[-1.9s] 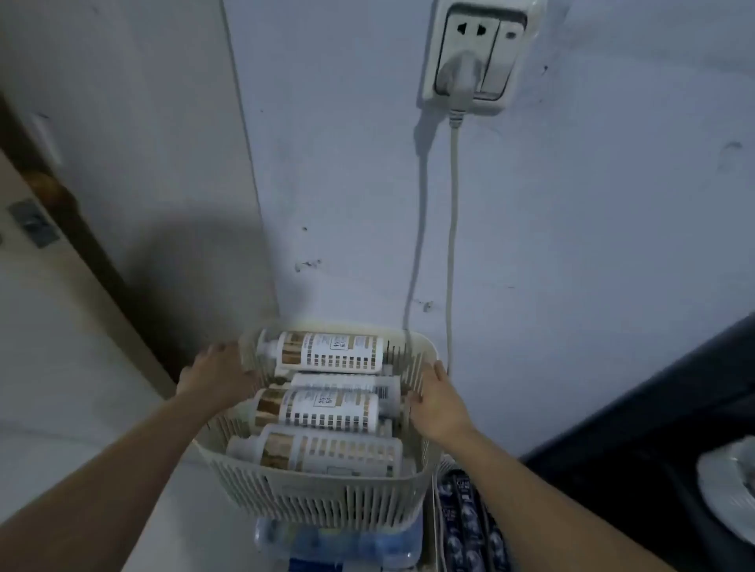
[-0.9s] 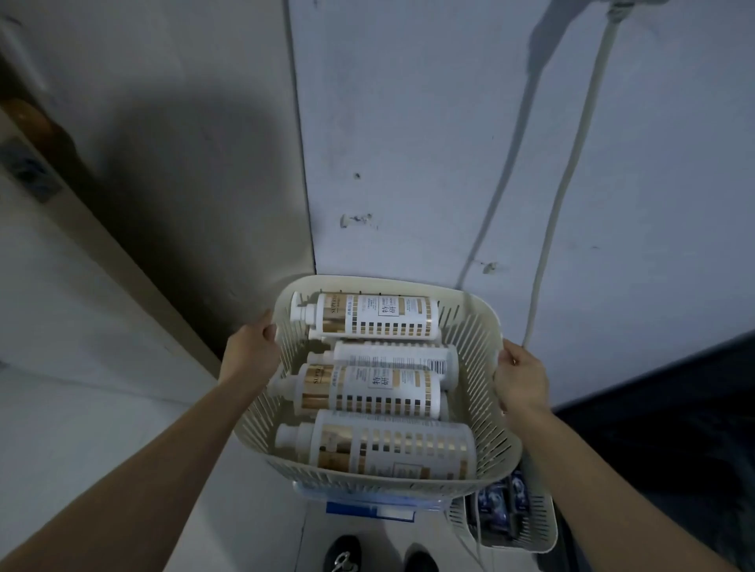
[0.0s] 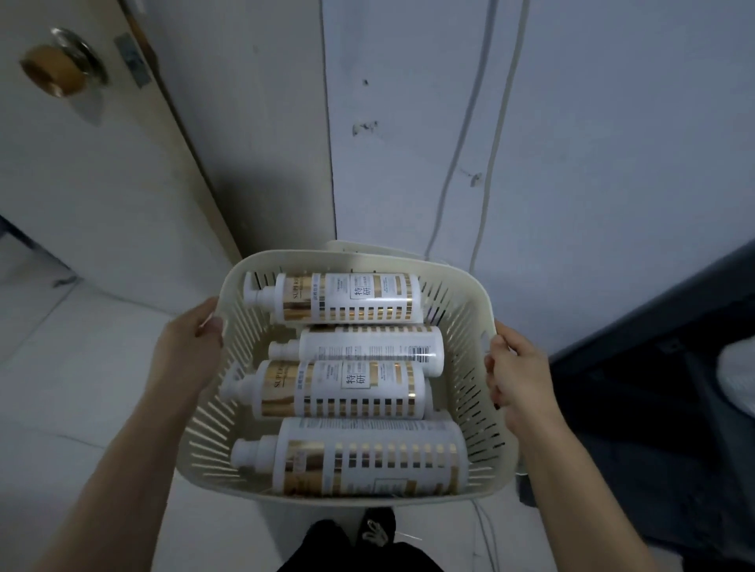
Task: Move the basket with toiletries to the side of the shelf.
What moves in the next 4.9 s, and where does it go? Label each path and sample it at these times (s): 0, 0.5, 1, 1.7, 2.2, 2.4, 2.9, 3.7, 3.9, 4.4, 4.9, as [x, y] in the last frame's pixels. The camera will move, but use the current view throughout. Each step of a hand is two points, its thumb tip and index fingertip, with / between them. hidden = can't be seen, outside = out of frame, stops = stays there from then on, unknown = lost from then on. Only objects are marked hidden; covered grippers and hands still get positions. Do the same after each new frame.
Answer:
cream slotted basket of pump bottles: [352, 375] outside outside outside hidden hidden outside outside outside outside outside
left hand: [211, 317]/[229, 292] [320, 408]/[350, 392] [578, 567]/[596, 543] outside outside outside outside outside outside outside outside
right hand: [495, 333]/[482, 321] outside outside unknown

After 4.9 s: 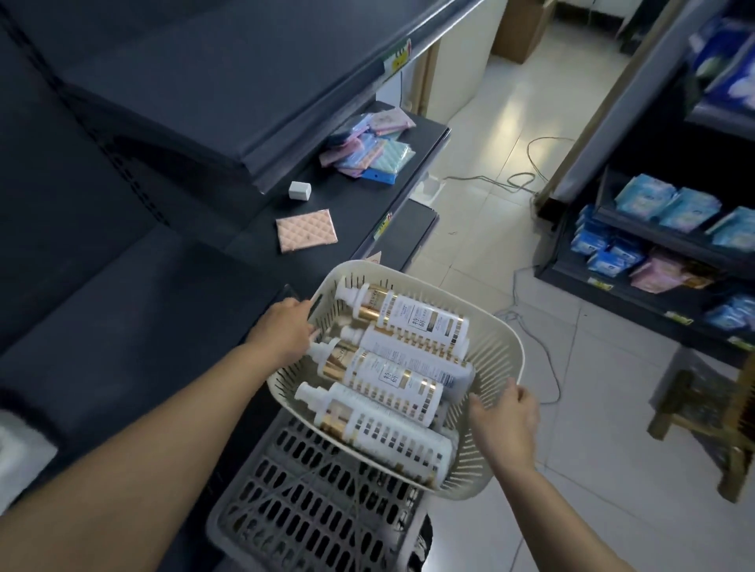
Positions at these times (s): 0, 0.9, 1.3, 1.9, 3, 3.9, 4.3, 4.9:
cream slotted basket of pump bottles: [398, 377] [400, 336] stops
left hand: [313, 325]/[309, 318] outside unknown
right hand: [473, 397]/[498, 386] outside unknown

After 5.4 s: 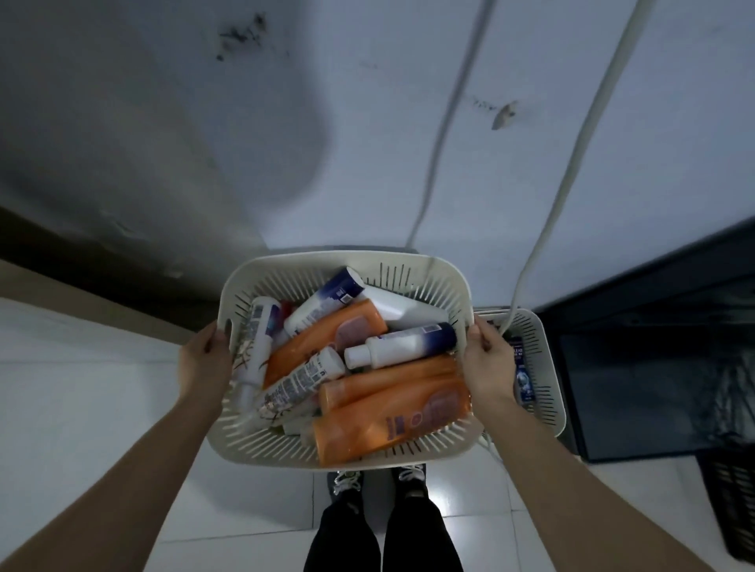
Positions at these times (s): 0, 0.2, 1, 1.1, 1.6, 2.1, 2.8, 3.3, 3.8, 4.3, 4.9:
cream slotted basket of orange and white toiletries: [348, 360] [339, 393] outside outside outside outside outside outside outside outside outside
left hand: [219, 332]/[237, 344] [191, 363]/[211, 376] outside outside outside outside outside outside outside outside outside
right hand: [475, 327]/[469, 315] [484, 362]/[475, 349] outside outside outside outside outside outside outside outside outside

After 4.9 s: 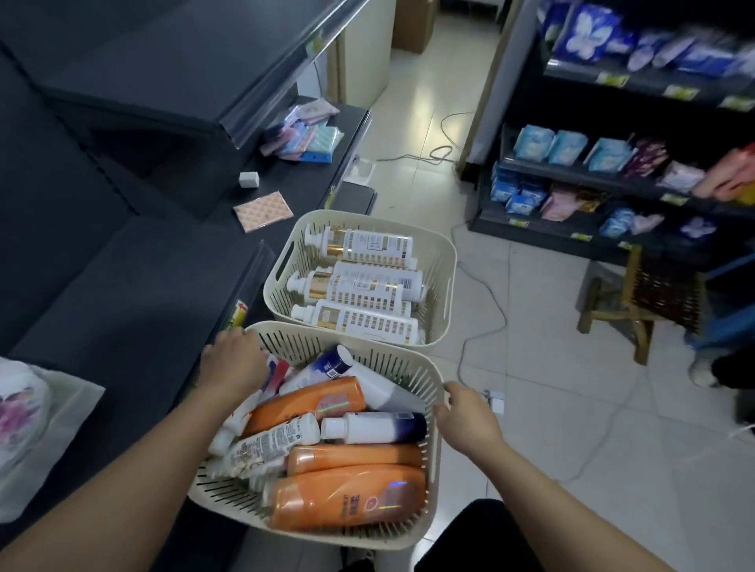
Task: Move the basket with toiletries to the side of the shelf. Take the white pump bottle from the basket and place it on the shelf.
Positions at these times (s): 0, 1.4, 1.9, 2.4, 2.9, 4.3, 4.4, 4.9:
cream slotted basket of orange and white toiletries: [321, 434] [344, 364] stops
white and gold pump bottle: [368, 245] [368, 245] [368, 245] [371, 252] [379, 240] [389, 191] [391, 169] [400, 23]
white and gold pump bottle: [356, 291] [356, 291] [356, 291] [373, 295] [369, 293] [395, 233] [398, 198] outside
left hand: [267, 348]/[256, 341] [346, 286]/[331, 280] [353, 278]/[292, 284] [354, 280]/[311, 279] [367, 283]/[330, 301] [371, 227]/[332, 220] [371, 187]/[321, 195] outside
right hand: [437, 398]/[440, 391] [398, 245]/[390, 240] [369, 256]/[358, 240] [372, 263]/[357, 248] [383, 253]/[368, 248] [399, 191]/[366, 197] [400, 168]/[368, 176] [396, 20]/[371, 20]

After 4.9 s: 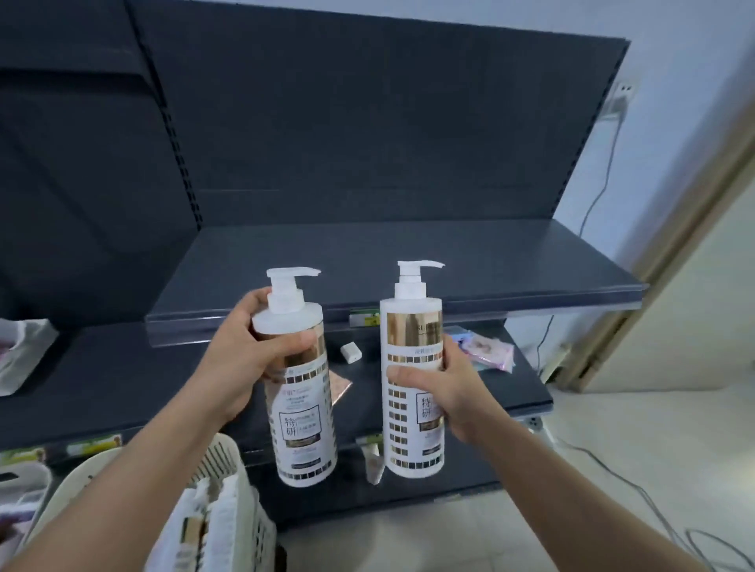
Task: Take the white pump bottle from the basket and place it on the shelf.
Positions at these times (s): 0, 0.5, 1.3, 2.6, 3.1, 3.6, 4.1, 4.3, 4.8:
white and gold pump bottle: [413, 384] [563, 302] [587, 200] [545, 195] [541, 194] [539, 201] [539, 201] hidden hidden
white and gold pump bottle: [296, 392] [463, 291] [533, 181] [512, 193] [513, 192] [512, 190] [512, 190] hidden hidden
left hand: [310, 344]/[292, 297] [493, 246]/[473, 197] [570, 152]/[562, 110] [538, 169]/[520, 139] [537, 163]/[526, 131] [495, 185]/[477, 158] [350, 284]/[316, 263] [279, 362]/[239, 348] [109, 558]/[66, 559]
right hand: [386, 380]/[404, 348] [565, 300]/[570, 266] [586, 191]/[597, 171] [549, 192]/[560, 173] [547, 190]/[559, 170] [544, 169]/[552, 143] [411, 261]/[390, 225] [352, 311]/[323, 274] [202, 461]/[170, 432]

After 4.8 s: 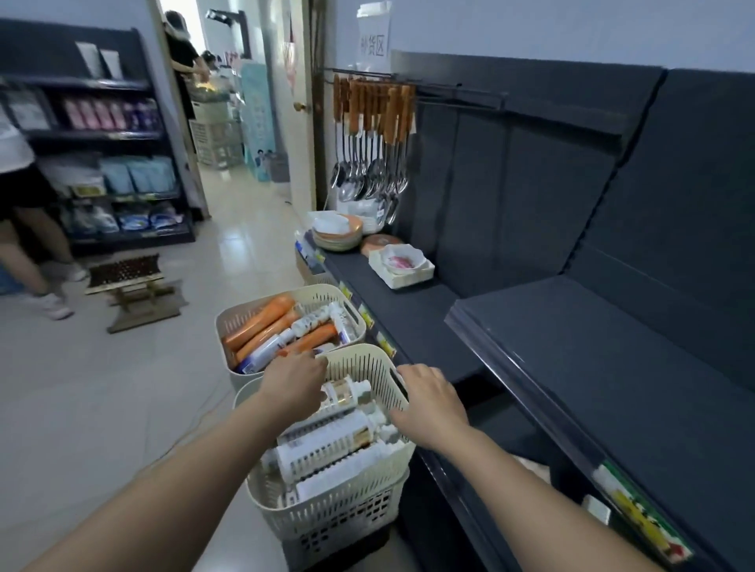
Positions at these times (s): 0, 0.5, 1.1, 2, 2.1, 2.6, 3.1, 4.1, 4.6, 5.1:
white and gold pump bottle with price sticker: [324, 407] [324, 407] [319, 409] [291, 415] [293, 412] [309, 414] [326, 374] [590, 302] outside outside
white and gold pump bottle: [328, 445] [328, 445] [328, 445] [316, 425] [329, 412] [348, 415] [364, 381] [727, 370] outside hidden
left hand: [324, 388]/[320, 368] [307, 398]/[304, 387] [320, 415]/[309, 394] [305, 402]/[298, 404] [305, 401]/[296, 400] [324, 389]/[323, 401] [338, 360]/[341, 358] [619, 288]/[628, 276] outside outside
right hand: [388, 404]/[397, 371] [356, 418]/[363, 394] [337, 419]/[375, 430] [319, 392]/[343, 396] [329, 376]/[354, 380] [343, 384]/[358, 392] [360, 355]/[380, 353] [716, 336]/outside outside unknown

